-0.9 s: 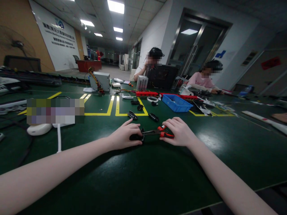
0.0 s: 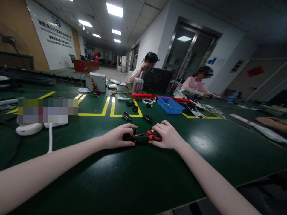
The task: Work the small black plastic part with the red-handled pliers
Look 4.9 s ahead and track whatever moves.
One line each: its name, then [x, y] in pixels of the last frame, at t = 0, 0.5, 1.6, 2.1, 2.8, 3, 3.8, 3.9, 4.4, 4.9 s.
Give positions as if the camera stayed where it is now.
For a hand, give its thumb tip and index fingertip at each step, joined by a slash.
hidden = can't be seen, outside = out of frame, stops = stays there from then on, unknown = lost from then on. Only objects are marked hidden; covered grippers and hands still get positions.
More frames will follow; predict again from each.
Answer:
red-handled pliers: [148, 136] [152, 134] [154, 132] [154, 133] [154, 134] [155, 134] [148, 132] stops
left hand: [134, 145]/[131, 140] [134, 145]/[134, 140] [155, 131]/[155, 129] [156, 131]/[154, 130] [158, 136]/[156, 134] [157, 134]/[156, 132] [134, 141]/[138, 128] stops
right hand: [150, 141]/[153, 131] [152, 139]/[156, 130] [152, 133]/[155, 123] [151, 134]/[154, 123] [151, 135]/[153, 123] [153, 135]/[154, 122] [150, 137]/[152, 125] [149, 137]/[152, 126] [150, 138]/[153, 128] [150, 138]/[153, 129]

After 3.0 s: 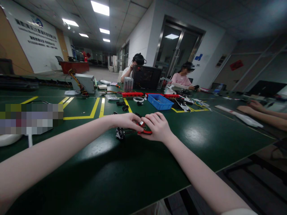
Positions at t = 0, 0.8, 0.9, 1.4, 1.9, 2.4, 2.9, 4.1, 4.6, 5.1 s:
red-handled pliers: [143, 130] [136, 129] [137, 129] stops
left hand: [143, 129]/[143, 128] [122, 139]/[126, 126] [122, 138]/[127, 126] [122, 138]/[127, 127] [122, 140]/[127, 126] stops
right hand: [140, 132]/[141, 119] [138, 133]/[140, 122] [138, 133]/[140, 123] [139, 134]/[141, 125] stops

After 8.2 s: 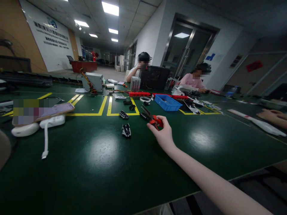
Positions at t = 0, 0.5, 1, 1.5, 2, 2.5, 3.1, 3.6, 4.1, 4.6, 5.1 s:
red-handled pliers: [152, 119] [141, 120] [143, 116] [144, 118] [142, 128] [141, 130] [142, 131] [142, 130] stops
right hand: [148, 124]/[155, 118] [140, 125]/[145, 116] [143, 121]/[147, 112] [145, 122]/[145, 113] [150, 128]/[143, 123] [139, 135]/[145, 127] [140, 135]/[146, 129] [140, 133]/[147, 128] stops

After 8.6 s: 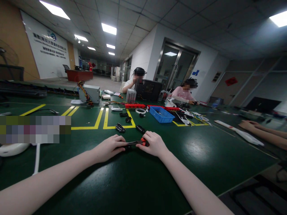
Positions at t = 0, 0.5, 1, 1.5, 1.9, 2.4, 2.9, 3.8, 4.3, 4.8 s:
right hand: [137, 145]/[144, 141] [137, 146]/[144, 142] [137, 145]/[144, 141] [137, 145]/[144, 141] [137, 146]/[144, 142] [137, 146]/[144, 142] [138, 145]/[145, 142] [137, 146]/[144, 142] [138, 148]/[139, 138] [139, 146]/[143, 139]

